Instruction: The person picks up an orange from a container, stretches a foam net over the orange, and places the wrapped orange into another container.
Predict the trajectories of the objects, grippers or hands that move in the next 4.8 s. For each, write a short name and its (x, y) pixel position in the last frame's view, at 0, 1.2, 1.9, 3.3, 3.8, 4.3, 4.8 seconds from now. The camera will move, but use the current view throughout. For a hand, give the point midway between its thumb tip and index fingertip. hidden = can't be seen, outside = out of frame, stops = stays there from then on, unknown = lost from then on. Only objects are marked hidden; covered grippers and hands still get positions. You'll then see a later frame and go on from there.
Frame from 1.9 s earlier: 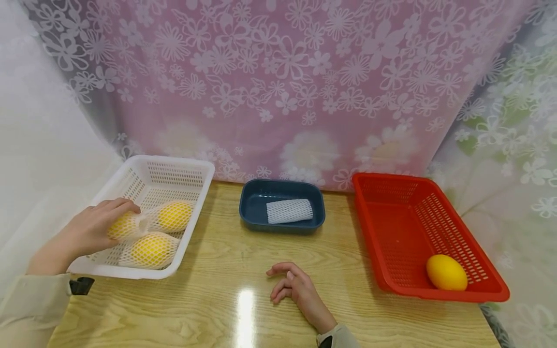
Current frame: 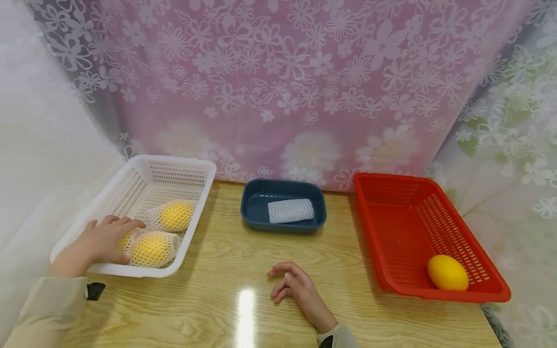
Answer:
yellow orange: (447, 274) (447, 274) (447, 274) hidden (426, 267) (421, 247) (394, 238)
left hand: (145, 246) (160, 234) (223, 258) (285, 279) (287, 284) stops
right hand: (286, 270) (290, 269) (388, 234) unknown

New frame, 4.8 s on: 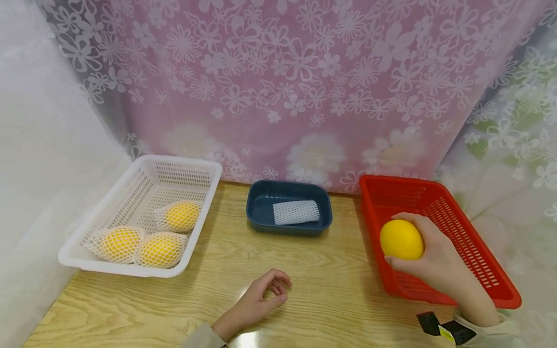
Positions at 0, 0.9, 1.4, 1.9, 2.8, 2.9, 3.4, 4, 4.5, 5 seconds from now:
yellow orange: (402, 242) (318, 273) (296, 288) (287, 297) stops
white foam net sleeve: (297, 213) (297, 213) (297, 213) (297, 213) (297, 213) (297, 213) (297, 213) (294, 212) (293, 211) (295, 197)
right hand: (393, 239) (315, 266) (300, 267) (294, 276) (303, 272) (305, 266) (318, 217) (306, 212) (309, 211) (313, 199)

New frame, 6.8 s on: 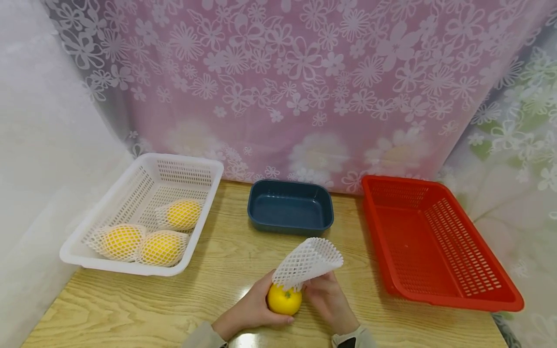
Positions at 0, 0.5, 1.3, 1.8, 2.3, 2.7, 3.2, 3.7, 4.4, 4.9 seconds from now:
white foam net sleeve: hidden hidden (307, 311) (297, 313) (298, 311) (299, 315) (289, 311) (287, 293) stops
left hand: (300, 293) (289, 275) (297, 279) (294, 279) (290, 277) (298, 305) (287, 277) (284, 271) (280, 272) (275, 276)

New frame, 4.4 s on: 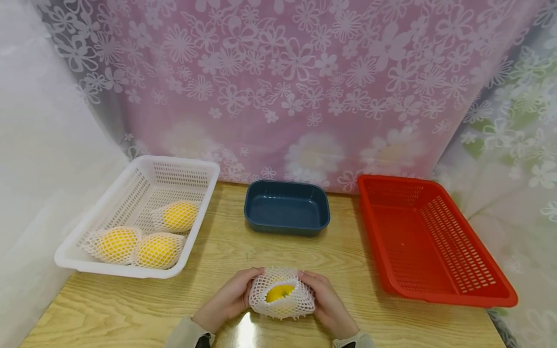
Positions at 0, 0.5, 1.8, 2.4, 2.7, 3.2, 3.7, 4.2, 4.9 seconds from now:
yellow orange: (281, 296) (282, 297) (283, 297) (283, 299) (280, 293) (265, 275) (265, 276) (266, 275) (258, 271)
white foam net sleeve: (282, 294) (283, 295) (283, 297) (284, 300) (281, 296) (269, 279) (269, 279) (269, 278) (259, 274)
left hand: (277, 272) (272, 276) (283, 269) (292, 297) (291, 293) (280, 271) (275, 270) (277, 269) (261, 257)
right hand: (299, 272) (302, 279) (305, 282) (305, 284) (299, 280) (288, 275) (286, 281) (286, 281) (299, 290)

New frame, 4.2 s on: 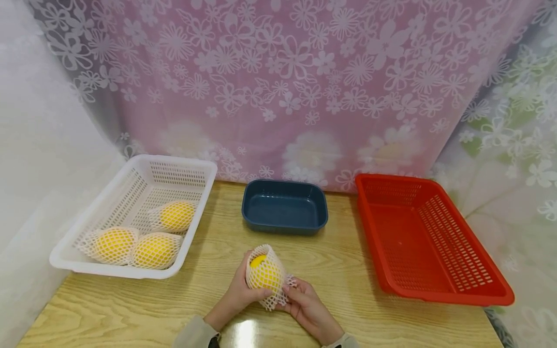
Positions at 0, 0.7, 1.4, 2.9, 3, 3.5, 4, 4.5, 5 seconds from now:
left hand: (275, 268) (259, 256) (268, 261) (266, 257) (268, 257) (277, 266) stops
right hand: (284, 281) (297, 289) (286, 280) (287, 274) stops

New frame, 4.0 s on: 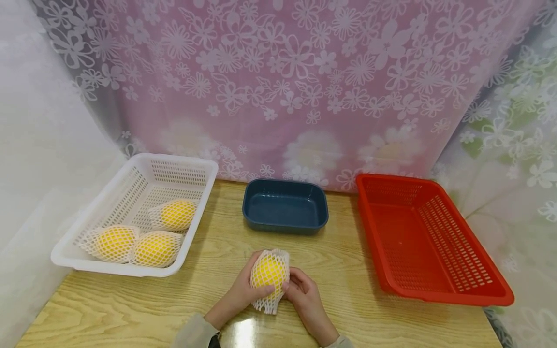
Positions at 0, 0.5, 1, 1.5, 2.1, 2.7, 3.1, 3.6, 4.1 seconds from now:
yellow orange: (269, 276) (269, 272) (266, 273) (265, 275) (264, 278) (196, 214) (153, 179) (150, 188) (152, 197)
white foam net sleeve: (270, 279) (270, 275) (268, 276) (267, 278) (268, 277) (202, 213) (158, 178) (154, 189) (155, 197)
left hand: (280, 265) (277, 263) (276, 263) (279, 270) (279, 277) (212, 211) (167, 179) (160, 190) (162, 199)

